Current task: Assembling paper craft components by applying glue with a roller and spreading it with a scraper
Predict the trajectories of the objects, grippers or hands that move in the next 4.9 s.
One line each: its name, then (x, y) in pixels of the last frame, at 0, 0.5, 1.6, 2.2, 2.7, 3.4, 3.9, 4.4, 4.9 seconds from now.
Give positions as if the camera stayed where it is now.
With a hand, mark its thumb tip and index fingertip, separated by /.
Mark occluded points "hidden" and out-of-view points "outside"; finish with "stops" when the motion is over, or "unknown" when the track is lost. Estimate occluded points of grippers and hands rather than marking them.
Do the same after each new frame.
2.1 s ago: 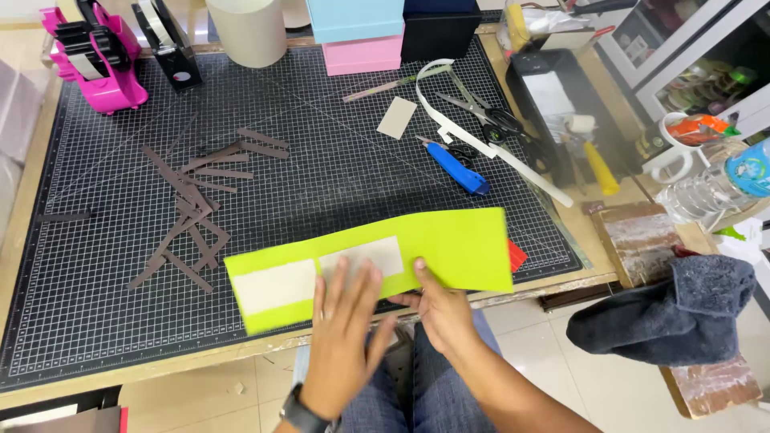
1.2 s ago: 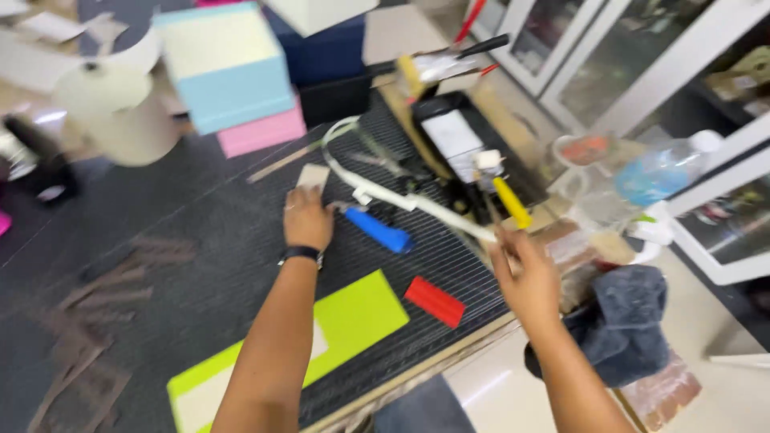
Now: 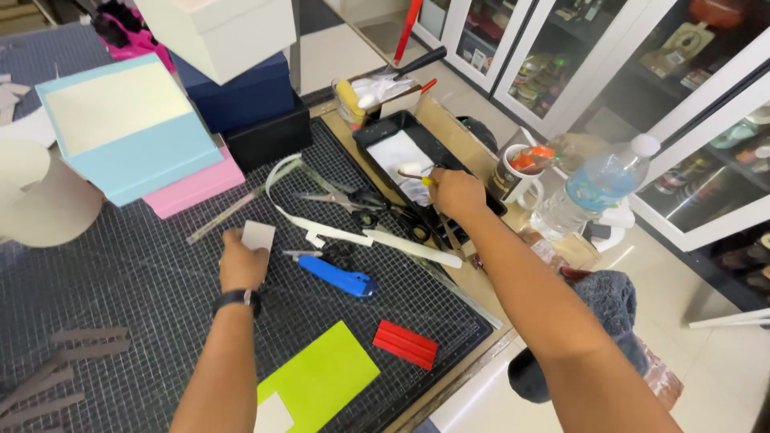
small grey cardboard rectangle: (257, 238) (273, 303) outside outside outside outside outside outside outside
yellow-handled glue roller: (427, 180) (440, 187) outside outside outside outside outside outside outside
left hand: (261, 251)/(241, 235) (277, 283)/(290, 265) outside outside outside outside outside outside outside
right hand: (435, 185)/(433, 183) (449, 190)/(450, 192) outside outside outside outside outside outside outside

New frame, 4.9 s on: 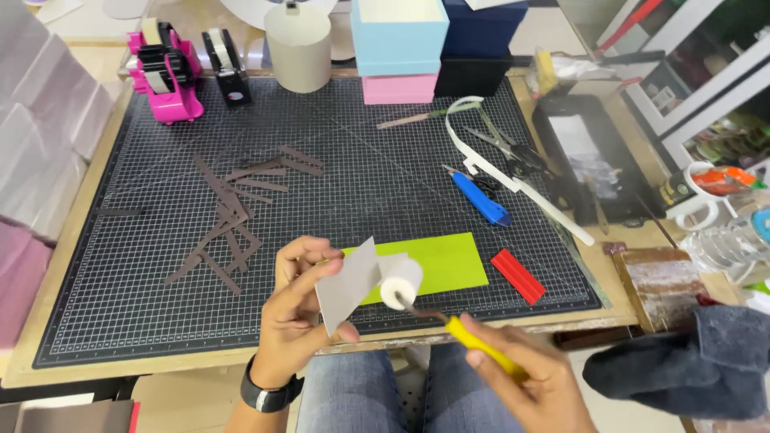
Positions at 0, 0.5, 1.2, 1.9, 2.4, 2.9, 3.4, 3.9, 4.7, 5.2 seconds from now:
small grey cardboard rectangle: (348, 284) (367, 298) (370, 313) (407, 315) (385, 310) (352, 309) (356, 310) (355, 301) (370, 310) (367, 302)
yellow-handled glue roller: (448, 321) (443, 303) (480, 253) (485, 234) (467, 264) (461, 327) (446, 325) (440, 328) (439, 321) (456, 303)
left hand: (357, 333)/(338, 266) (373, 348)/(362, 279) (342, 331)/(377, 267) (406, 358)/(389, 269) (372, 344)/(360, 274) (339, 342)/(342, 278) (351, 343)/(353, 276) (347, 339)/(348, 273) (373, 358)/(361, 300) (364, 346)/(352, 289)
right hand: (472, 360)/(466, 319) (467, 343)/(461, 303) (475, 301)/(479, 278) (451, 287)/(466, 268) (471, 301)/(467, 278) (490, 346)/(476, 317) (479, 342)/(463, 313) (471, 344)/(455, 320) (468, 361)/(459, 317) (482, 344)/(475, 303)

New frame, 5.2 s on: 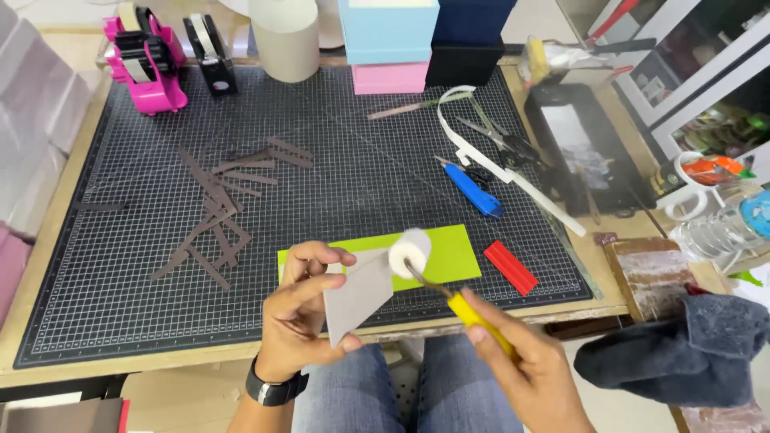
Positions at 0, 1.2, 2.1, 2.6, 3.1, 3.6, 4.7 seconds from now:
small grey cardboard rectangle: (359, 296) (366, 285) (356, 279) (352, 273) (363, 292) (374, 285) (491, 253)
yellow-handled glue roller: (450, 296) (432, 298) (447, 311) (450, 321) (571, 193) (606, 189) (609, 196)
left hand: (355, 341)/(342, 283) (375, 321)/(361, 269) (360, 321)/(343, 264) (353, 315)/(334, 256) (355, 333)/(342, 266) (361, 320)/(342, 253) (425, 291)/(413, 251)
right hand: (476, 337)/(469, 296) (457, 337)/(448, 295) (474, 348)/(464, 305) (475, 354)/(465, 316) (579, 218)/(588, 194) (610, 200)/(616, 198) (477, 279)/(488, 238)

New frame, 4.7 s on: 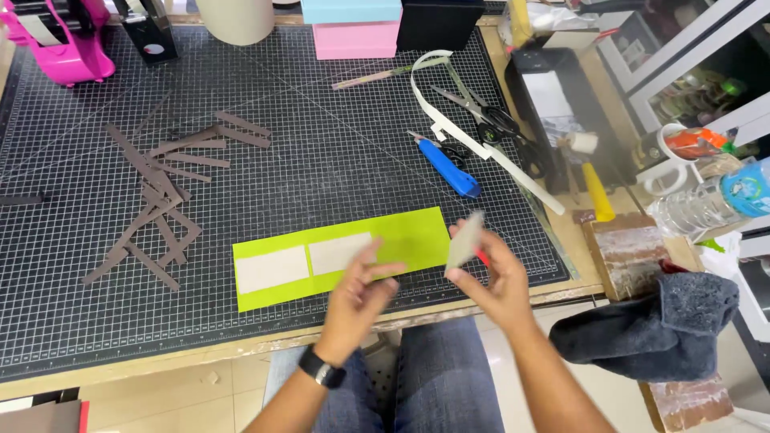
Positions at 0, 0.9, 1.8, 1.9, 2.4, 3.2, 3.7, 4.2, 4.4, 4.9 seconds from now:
small grey cardboard rectangle: (464, 243) (408, 238) stops
left hand: (394, 285)/(381, 241) (354, 260)/(367, 226) (358, 262)/(371, 226) (358, 262)/(370, 223) (357, 262)/(373, 225) (358, 262)/(375, 228) (391, 246)/(398, 204) (382, 256)/(388, 204) (402, 245)/(409, 209) (571, 248)/(643, 271)
right hand: (449, 272)/(461, 226) (420, 255)/(407, 224) (419, 256)/(408, 225) (419, 256)/(408, 225) (418, 257)/(406, 221) (425, 247)/(416, 232) (427, 244)/(420, 234) (441, 248)/(444, 209) (645, 259)/(669, 257) (693, 334)/(712, 367)

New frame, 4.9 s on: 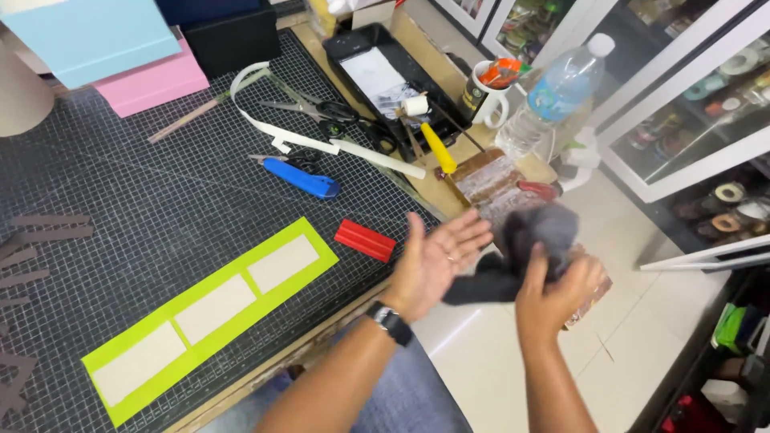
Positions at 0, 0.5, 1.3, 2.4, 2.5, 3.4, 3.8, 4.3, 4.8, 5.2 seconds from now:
lime green paper strip: (214, 313) (214, 313) (214, 313) (228, 368) (226, 384) (208, 310) (194, 319) stops
small grey cardboard rectangle: (283, 263) (283, 263) (283, 263) (304, 322) (306, 335) hidden hidden hidden hidden hidden
red plastic scraper: (365, 239) (365, 239) (365, 239) (365, 239) (365, 239) (361, 238) (359, 234) (331, 236) (281, 284) (273, 291)
dark grey towel: (527, 253) (515, 309) (543, 322) (528, 246) stops
left hand: (405, 217)/(475, 209) (538, 294)/(524, 235) (512, 313)/(520, 299) (280, 380)/(281, 330) (271, 392)/(279, 348) (274, 302)/(269, 269) (300, 310)/(250, 271) (351, 382)/(363, 346) (246, 307)/(223, 275) (245, 309)/(225, 275)
right hand: (538, 244)/(560, 265) (566, 245)/(577, 240) (583, 247)/(586, 275) (330, 344)/(298, 328) (330, 344)/(306, 338) (359, 245)/(367, 225) (359, 243)/(367, 221) (333, 242)/(336, 231) (291, 284)/(285, 277) (285, 291)/(282, 285)

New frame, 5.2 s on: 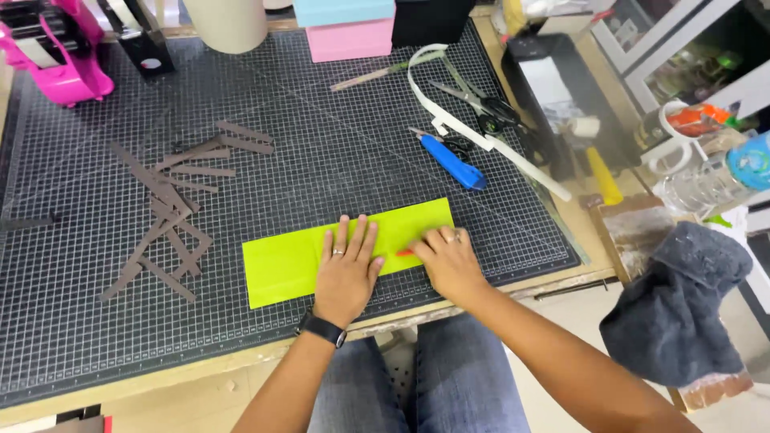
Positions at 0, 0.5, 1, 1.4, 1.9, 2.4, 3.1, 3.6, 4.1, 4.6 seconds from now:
red plastic scraper: (409, 253) (399, 246) (399, 257) (475, 229) (428, 195) (456, 234) (464, 243) (417, 204) (404, 220) (414, 232)
left hand: (382, 260)/(376, 223) (381, 258)/(375, 223) (379, 259)/(376, 224) (380, 257)/(376, 223) (400, 256)/(398, 223) (431, 242)/(428, 211) (433, 243)/(427, 210) (396, 255)/(391, 221) (388, 256)/(377, 220) (387, 256)/(376, 219)
right hand: (418, 257)/(415, 251) (409, 249)/(405, 242) (411, 259)/(407, 256) (479, 237)/(484, 229) (434, 200)/(437, 195) (451, 244)/(466, 250) (465, 256)/(473, 250) (422, 208)/(421, 201) (418, 222)/(409, 218) (431, 235)/(419, 229)

